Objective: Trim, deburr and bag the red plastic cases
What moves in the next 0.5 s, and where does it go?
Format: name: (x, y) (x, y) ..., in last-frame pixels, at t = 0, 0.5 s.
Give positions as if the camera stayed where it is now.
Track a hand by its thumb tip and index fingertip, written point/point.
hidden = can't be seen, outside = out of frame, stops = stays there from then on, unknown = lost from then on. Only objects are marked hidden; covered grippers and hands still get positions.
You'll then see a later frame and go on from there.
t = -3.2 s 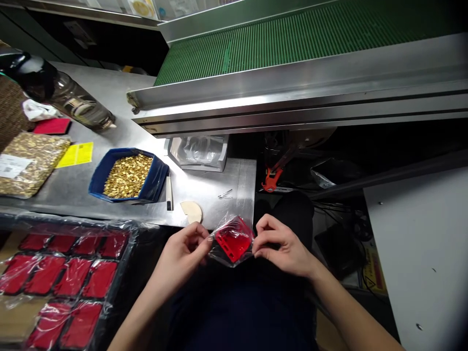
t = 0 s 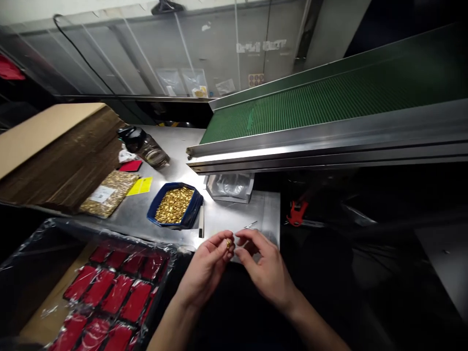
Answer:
small bunch of brass inserts: (230, 244) (257, 262)
left hand: (229, 241)/(230, 233) (260, 259)/(252, 248)
right hand: (241, 251)/(236, 243) (265, 254)/(261, 252)

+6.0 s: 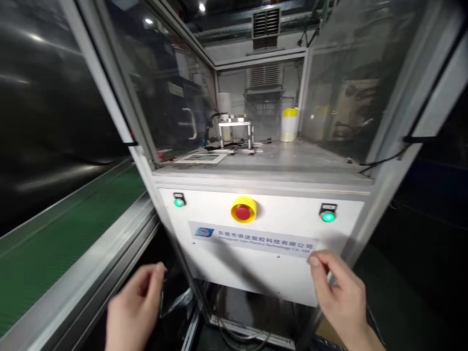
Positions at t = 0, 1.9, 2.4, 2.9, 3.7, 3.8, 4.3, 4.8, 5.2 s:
right hand: (308, 264)/(307, 268) outside outside unknown

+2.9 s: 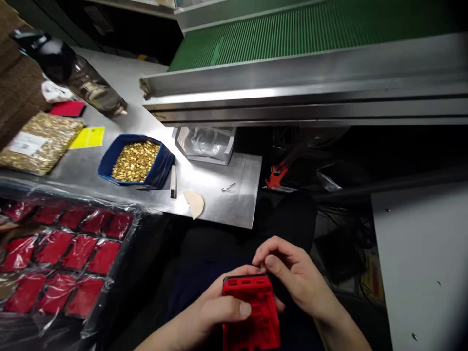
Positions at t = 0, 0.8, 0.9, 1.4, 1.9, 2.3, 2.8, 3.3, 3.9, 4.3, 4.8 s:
left hand: (249, 313)/(270, 281) (254, 311)/(271, 291) (254, 309)/(270, 293) (255, 301)/(267, 289) (254, 297)/(265, 287) (253, 294)/(263, 286) (254, 294)/(264, 286) (252, 299)/(269, 285) (261, 298)/(271, 296) (250, 285)/(269, 289) (222, 317)/(261, 268)
right hand: (263, 256)/(256, 262) (257, 249)/(255, 271) (257, 250)/(253, 273) (260, 249)/(252, 272) (260, 247)/(257, 273) (262, 247)/(256, 271) (274, 248)/(268, 272) (277, 259)/(264, 272) (302, 256)/(278, 259) (277, 253)/(260, 261) (233, 192)/(231, 184)

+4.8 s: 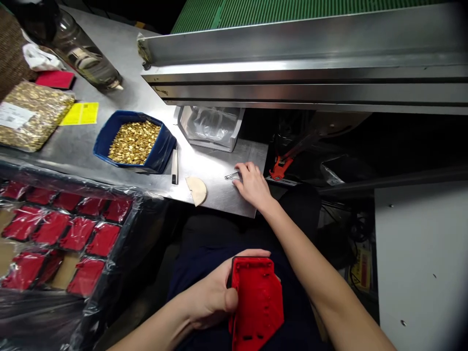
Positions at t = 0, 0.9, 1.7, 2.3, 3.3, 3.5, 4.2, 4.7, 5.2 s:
red plastic case with black rim: (257, 302) (261, 295) (254, 302) (257, 297) (256, 297) (255, 297) (249, 300) (236, 257) (243, 261)
metal nail clipper: (232, 176) (254, 260) (251, 266) (261, 248) (254, 262) (253, 261) (233, 178) stops
left hand: (232, 303)/(267, 256) (250, 286)/(270, 252) (244, 292)/(266, 253) (243, 278)/(268, 258) (238, 273)/(274, 265) (238, 271)/(275, 265) (223, 277)/(261, 251) (226, 228)/(235, 231) (239, 222)/(250, 233)
right hand: (237, 180)/(236, 171) (265, 274)/(256, 266) (262, 280)/(253, 265) (275, 258)/(266, 249) (265, 273)/(255, 261) (264, 274)/(253, 260) (233, 182)/(235, 176) (249, 285)/(245, 281) (250, 288)/(248, 293)

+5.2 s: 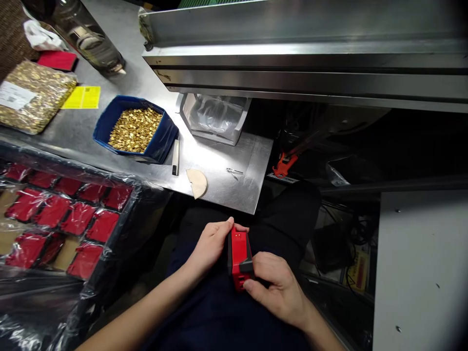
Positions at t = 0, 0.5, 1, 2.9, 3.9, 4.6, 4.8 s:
red plastic case with black rim: (240, 257) (245, 268) (246, 268) (245, 256) (199, 255) (210, 265) (209, 265)
beige half-round buffing pad: (197, 182) (197, 182) (197, 182) (197, 182) (231, 245) (229, 257) (221, 257)
left hand: (238, 217)/(248, 229) (244, 246)/(255, 243) (241, 238)/(257, 244) (212, 221)/(233, 212) (189, 220)/(210, 225) (208, 227)/(225, 234) (209, 228)/(226, 235)
right hand: (245, 285)/(243, 289) (246, 267)/(245, 280) (254, 246)/(257, 274) unknown

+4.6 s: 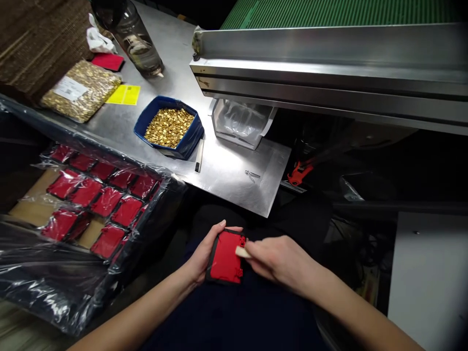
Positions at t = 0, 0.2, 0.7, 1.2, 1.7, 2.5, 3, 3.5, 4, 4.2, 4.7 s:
red plastic case with black rim: (227, 257) (226, 258) (224, 256) (224, 257) (222, 257) (225, 256) (222, 254) (214, 247) (217, 244) (206, 241) (210, 243)
beige half-round buffing pad: (245, 253) (237, 251) (235, 245) (236, 249) (235, 246) (236, 246) (226, 252) (215, 166) stops
orange air blow gun: (299, 174) (299, 174) (299, 174) (299, 174) (299, 174) (299, 174) (299, 174) (299, 174) (294, 175) (293, 206) (259, 256)
left hand: (227, 221)/(242, 230) (227, 222)/(242, 231) (228, 221)/(241, 230) (225, 222)/(240, 230) (225, 222)/(239, 231) (226, 221)/(239, 232) (218, 218)/(235, 231) (204, 224)/(220, 222) (204, 222)/(221, 219) (201, 228)/(209, 217) (204, 230)/(212, 219)
right hand: (243, 263)/(248, 266) (240, 264)/(247, 268) (237, 258)/(246, 262) (237, 260)/(247, 263) (234, 258)/(243, 261) (236, 259)/(243, 262) (231, 248)/(235, 252) (262, 169)/(260, 163) (301, 177)/(293, 167) (301, 205)/(289, 194) (276, 265)/(278, 263)

